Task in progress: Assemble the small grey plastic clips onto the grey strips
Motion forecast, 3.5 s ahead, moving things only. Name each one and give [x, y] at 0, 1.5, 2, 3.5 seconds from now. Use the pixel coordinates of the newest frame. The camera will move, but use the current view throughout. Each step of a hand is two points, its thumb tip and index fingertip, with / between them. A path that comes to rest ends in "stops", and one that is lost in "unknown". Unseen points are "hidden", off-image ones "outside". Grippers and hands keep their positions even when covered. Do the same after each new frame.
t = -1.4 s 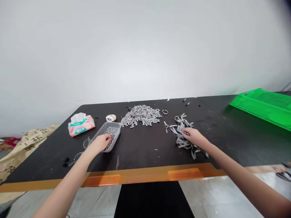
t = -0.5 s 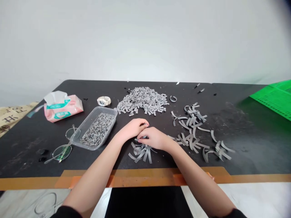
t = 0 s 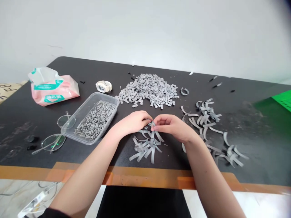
grey strip with clip: [152, 124] [155, 115] stops
left hand: [149, 120]/[153, 123] [157, 114]/[154, 117] [157, 113]/[158, 110] [154, 116]/[156, 117]
right hand: [151, 131]/[152, 128] [155, 114]/[156, 117] [159, 113]/[159, 115] [156, 114]/[157, 113]

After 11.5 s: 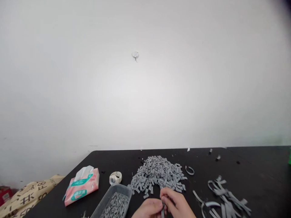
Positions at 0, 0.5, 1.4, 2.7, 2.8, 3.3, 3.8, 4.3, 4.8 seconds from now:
grey strip with clip: [163, 207] [157, 194] [160, 192] [165, 192] [164, 192] [164, 190] [164, 194] stops
left hand: [163, 201]/[164, 210] [156, 187]/[156, 191] [162, 191]/[160, 198] [162, 194]/[163, 197] [162, 195]/[163, 197] [162, 195]/[163, 190] [163, 192]/[163, 197] [163, 193]/[161, 200] [163, 196]/[162, 202]
right hand: [161, 197]/[161, 204] [163, 203]/[155, 197] [160, 194]/[159, 199] [165, 196]/[162, 193] [164, 195]/[163, 195] [162, 190]/[166, 198] [162, 193]/[168, 202] [163, 196]/[164, 201] [164, 198]/[167, 203]

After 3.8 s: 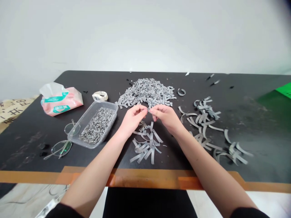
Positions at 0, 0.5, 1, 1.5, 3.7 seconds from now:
left hand: [148, 110]/[148, 112] [148, 110]/[145, 114] [148, 112]/[146, 116] [150, 113]/[148, 118] [136, 102]/[138, 104]

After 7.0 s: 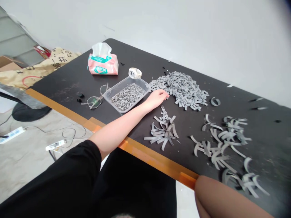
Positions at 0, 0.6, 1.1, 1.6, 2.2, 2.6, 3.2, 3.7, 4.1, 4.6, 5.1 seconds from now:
grey strip with clip: hidden [172, 119] [180, 117] [190, 109] [187, 111] [186, 109] [189, 111] [184, 111] [185, 107] [180, 116] [186, 113]
left hand: [165, 94]/[169, 99] [165, 103]/[159, 104] [167, 107]/[165, 107] [192, 109]/[185, 110] [186, 113]/[185, 113] [185, 112]/[184, 110] [193, 111]/[186, 109] [185, 114]/[184, 114] [190, 112]/[186, 111] [182, 122]/[179, 121] [189, 115]/[184, 116]

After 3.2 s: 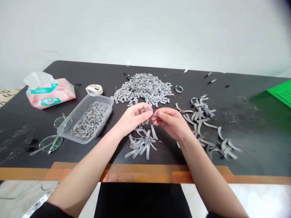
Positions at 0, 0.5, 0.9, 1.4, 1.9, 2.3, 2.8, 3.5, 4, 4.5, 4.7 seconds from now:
grey strip with clip: [153, 115] [150, 115] [149, 112] [149, 121] [151, 117] [149, 110] [153, 110] [155, 110] [153, 113] [153, 110] [153, 109]
left hand: [155, 113]/[151, 113] [153, 118]/[152, 118] [154, 115]/[153, 114] [152, 127]/[151, 126] [153, 119]/[151, 120] [152, 113]/[150, 114] [154, 113]/[150, 113] [154, 116]/[156, 107] [157, 117]/[154, 114] [153, 112]/[150, 113] [152, 111]/[149, 112]
right hand: [157, 113]/[155, 116] [152, 116]/[155, 115] [153, 115]/[154, 113] [150, 124]/[151, 123] [155, 113]/[154, 110] [153, 116]/[151, 117] [152, 113]/[153, 112] [153, 111]/[154, 116] [154, 110]/[155, 110] stops

